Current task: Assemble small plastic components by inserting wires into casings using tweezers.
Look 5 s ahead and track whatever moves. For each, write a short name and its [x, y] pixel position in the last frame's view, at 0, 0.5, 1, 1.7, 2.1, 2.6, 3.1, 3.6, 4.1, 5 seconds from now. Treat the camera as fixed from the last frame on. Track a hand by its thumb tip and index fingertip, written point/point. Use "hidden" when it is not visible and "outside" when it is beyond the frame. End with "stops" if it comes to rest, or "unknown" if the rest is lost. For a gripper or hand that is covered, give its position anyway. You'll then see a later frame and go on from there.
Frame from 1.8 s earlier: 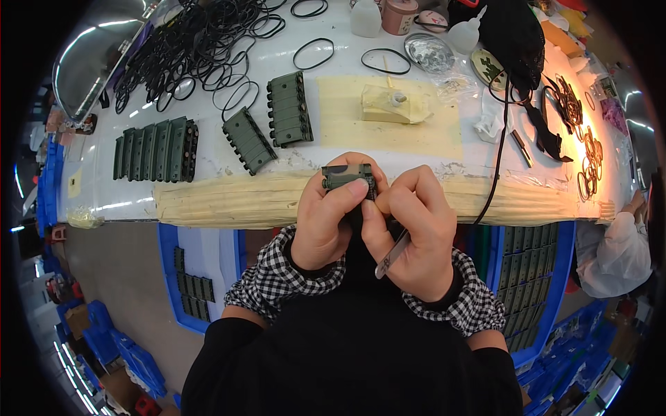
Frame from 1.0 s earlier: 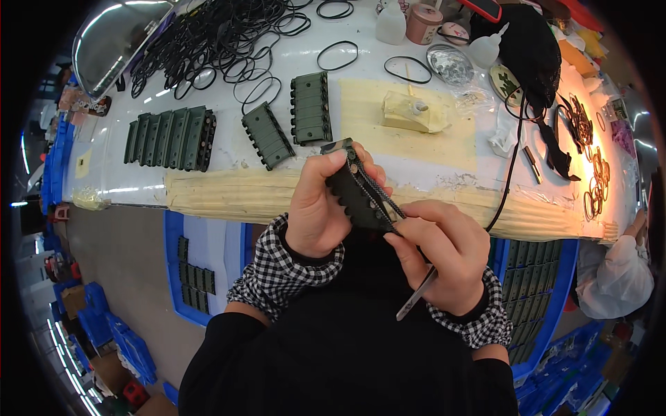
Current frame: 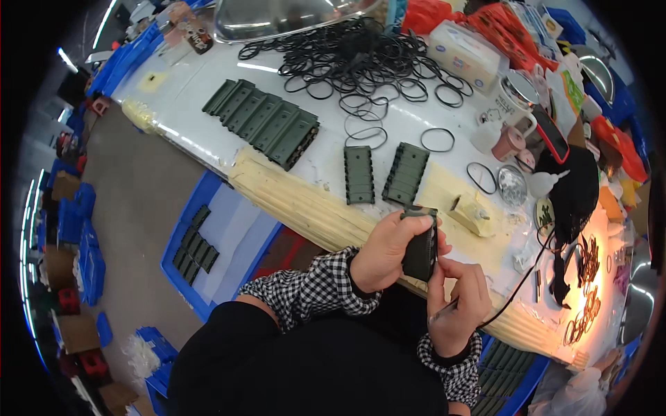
metal tweezers: [445, 309] [450, 315] [455, 322] [432, 337] [451, 328] [434, 337] [439, 337] [437, 341] [461, 325] [460, 301]
black rubber track loop: [433, 248] [440, 241] [431, 249] [428, 253] [431, 251] [430, 247] [429, 245] [427, 253] [435, 254] [445, 256]
left hand: [421, 214]/[436, 231] [428, 208]/[438, 219] [420, 204]/[432, 222] [422, 204]/[430, 216] [423, 206]/[435, 219] [415, 203]/[433, 213] [414, 201]/[431, 212] [414, 208]/[431, 223] [426, 229]/[435, 232] [437, 251]/[440, 247]
right hand: [441, 270]/[447, 262] [441, 281]/[443, 271] [430, 288]/[438, 281] [424, 295]/[434, 292] [421, 294]/[434, 290] [425, 288]/[444, 280] [432, 289]/[452, 277] [429, 293]/[442, 283] [440, 286]/[452, 279] [437, 265]/[447, 268]

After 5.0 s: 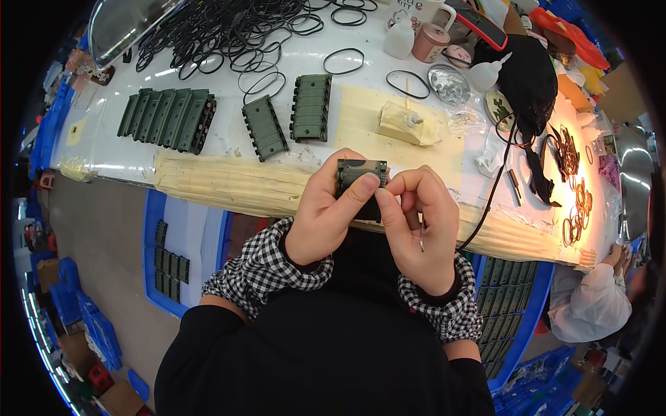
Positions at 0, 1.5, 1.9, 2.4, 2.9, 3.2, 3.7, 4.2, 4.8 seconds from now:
green toy tank chassis: [361, 183] [354, 197] [354, 202] [353, 204] [360, 205] [359, 208] [359, 211] [364, 219] [364, 220]
metal tweezers: [420, 229] [443, 231] [441, 233] [440, 234] [472, 192] [440, 146] [482, 165] [465, 197] [466, 199]
black rubber track loop: [383, 181] [378, 201] [378, 204] [376, 203] [367, 208] [364, 209] [363, 212] [368, 221] [367, 223]
thin glue applicator needle: [417, 121] [417, 121] [417, 121] [417, 121] [417, 121] [418, 117] [435, 115] [393, 170] [392, 171]
left hand: [369, 177]/[374, 172] [369, 206]/[366, 195] [368, 213]/[359, 205] [366, 210]/[359, 201] [343, 173]/[358, 181] [339, 171]/[359, 178] [338, 172]/[360, 180] [342, 175]/[376, 181] [342, 175]/[375, 183]
right hand: [377, 194]/[390, 194] [385, 206]/[387, 205] [380, 212]/[384, 210] [380, 208]/[384, 208] [437, 149]/[440, 140] [420, 120]/[426, 109] [453, 118]/[455, 115] [427, 153]/[411, 153] [428, 145]/[410, 159]

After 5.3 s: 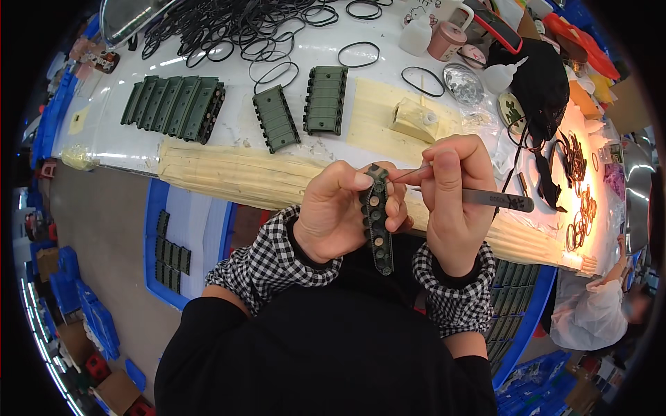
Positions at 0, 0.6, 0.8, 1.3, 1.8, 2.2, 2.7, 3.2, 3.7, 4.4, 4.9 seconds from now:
green toy tank chassis: [377, 218] [370, 199] [358, 177] [363, 183] [364, 186] [360, 184] [346, 175] [353, 185] [355, 184] [368, 206] [375, 208]
metal tweezers: [484, 198] [513, 178] [473, 142] [488, 224] [479, 234] [498, 220] [446, 138] [446, 203] [443, 202] [473, 220] [446, 219]
black rubber track loop: [379, 222] [380, 208] [378, 187] [388, 187] [389, 189] [385, 187] [371, 177] [378, 187] [379, 185] [372, 208] [378, 211]
thin glue applicator needle: [413, 171] [458, 133] [443, 113] [416, 182] [414, 185] [423, 173] [441, 111] stops
left hand: [352, 172]/[382, 182] [364, 180]/[377, 179] [369, 187]/[368, 174] [376, 198]/[367, 186] [378, 203]/[367, 189] [372, 198]/[365, 186] [362, 189]/[355, 174] [369, 199]/[363, 187] [372, 195]/[363, 186] [350, 162]/[368, 171] [352, 158]/[370, 174]
right hand: [449, 146]/[428, 156] [478, 123]/[468, 129] [454, 109]/[460, 114] [448, 168]/[439, 165] [425, 173]/[430, 175] [454, 156]/[452, 157] [440, 114]/[448, 104] [383, 201]/[385, 182] [382, 200]/[383, 182] [506, 219]/[440, 192] [416, 212]/[415, 191]

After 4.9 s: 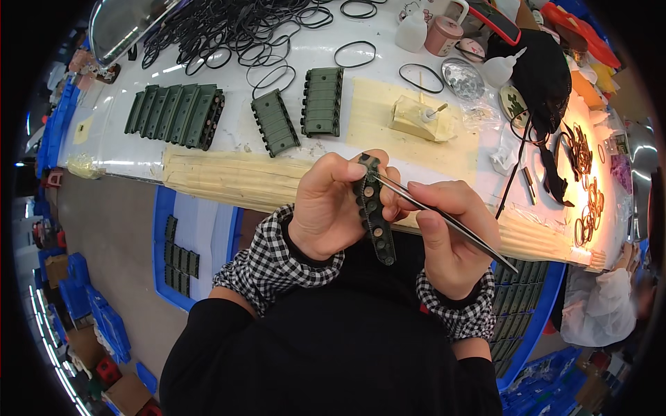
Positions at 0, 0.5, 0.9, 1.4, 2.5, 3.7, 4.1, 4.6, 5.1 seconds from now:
green toy tank chassis: [374, 209] [371, 210] [360, 183] [361, 184] [370, 181] [376, 183] [373, 184] [376, 193] [371, 200]
metal tweezers: [445, 218] [436, 227] [448, 190] [436, 191] [435, 182] [441, 180] [438, 178] [538, 212] hidden
black rubber track loop: [377, 212] [376, 213] [386, 185] [387, 186] [392, 183] [397, 184] [395, 183] [389, 199] [386, 206]
left hand: [349, 160]/[368, 175] [353, 164]/[367, 178] [379, 190]/[373, 180] [380, 191]/[372, 182] [376, 180]/[377, 178] [382, 174]/[387, 169] [380, 171]/[389, 165] [371, 167]/[387, 166] [362, 166]/[380, 167]
right hand: [414, 213]/[413, 191] [408, 210]/[407, 197] [417, 188]/[419, 164] [391, 193]/[404, 170] [401, 180]/[406, 163] [406, 176]/[412, 160] [405, 173]/[410, 160] [562, 205]/[542, 163] [587, 149]/[591, 156]

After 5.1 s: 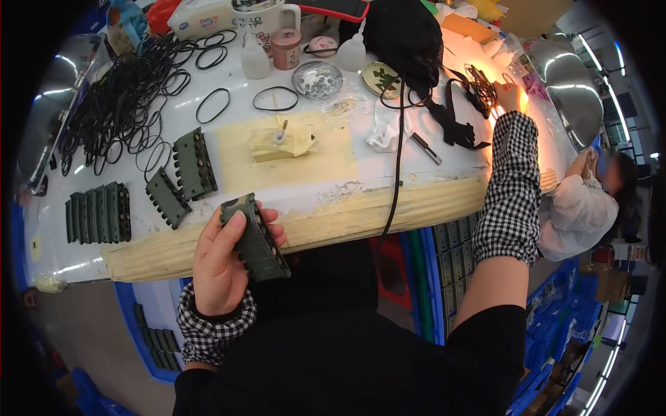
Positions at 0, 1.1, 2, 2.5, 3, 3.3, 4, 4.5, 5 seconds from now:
green toy tank chassis: [255, 238] [257, 249] [256, 253] [259, 261] [298, 260] [267, 259] [282, 245] [253, 229] [274, 239]
metal tweezers: hidden [375, 173] [368, 190] [377, 197] [377, 185] [389, 193] [360, 206] [360, 199] [331, 220]
black rubber track loop: [271, 238] [266, 252] [263, 254] [267, 263] [317, 263] [287, 259] [301, 243] [269, 222] hidden
black rubber track loop: hidden [310, 197] [307, 212] [307, 222] [322, 189] [296, 218] [293, 187] [299, 194] [275, 204]
left hand: [233, 213]/[253, 205] [239, 215]/[284, 196] [228, 212]/[280, 194] [241, 231]/[281, 215] [301, 262]/[319, 231] [275, 258]/[296, 229] [286, 242]/[300, 216] [217, 211]/[251, 185] [282, 247]/[269, 192]
right hand: [491, 83]/[498, 87] [331, 170]/[319, 184] [320, 193]/[308, 209] [330, 195]/[319, 205] [334, 165]/[324, 171] [334, 181]/[334, 190] [312, 202]/[306, 199] [321, 187]/[311, 188] [277, 215]/[279, 214]

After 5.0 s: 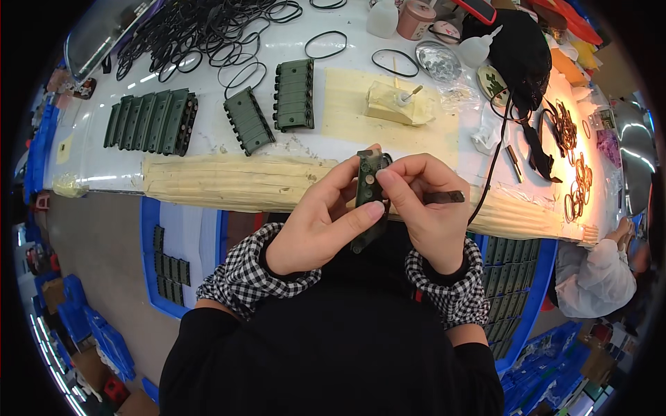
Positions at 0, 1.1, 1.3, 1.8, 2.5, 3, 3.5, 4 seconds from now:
green toy tank chassis: [369, 198] [367, 172] [366, 173] [363, 169] [364, 179] [363, 165] [361, 170] [363, 172]
metal tweezers: [439, 198] [451, 179] [450, 176] [439, 185] [449, 201] [435, 192] [448, 174] [448, 178]
black rubber track loop: [386, 162] [400, 176] [396, 168] [395, 149] [395, 155] [392, 156] [388, 170] [389, 160]
left hand: [382, 208]/[374, 148] [379, 199]/[352, 136] [380, 199]/[353, 137] [376, 193]/[346, 133] [369, 192]/[354, 136] [371, 189]/[342, 130] [375, 194]/[344, 133] [375, 196]/[344, 138]
right hand: [385, 174]/[386, 174] [397, 156]/[398, 161] [396, 154]/[397, 160] [384, 167]/[389, 172] [392, 171]/[403, 165] [392, 165]/[391, 168] [395, 158]/[390, 164] [391, 170]/[393, 173]

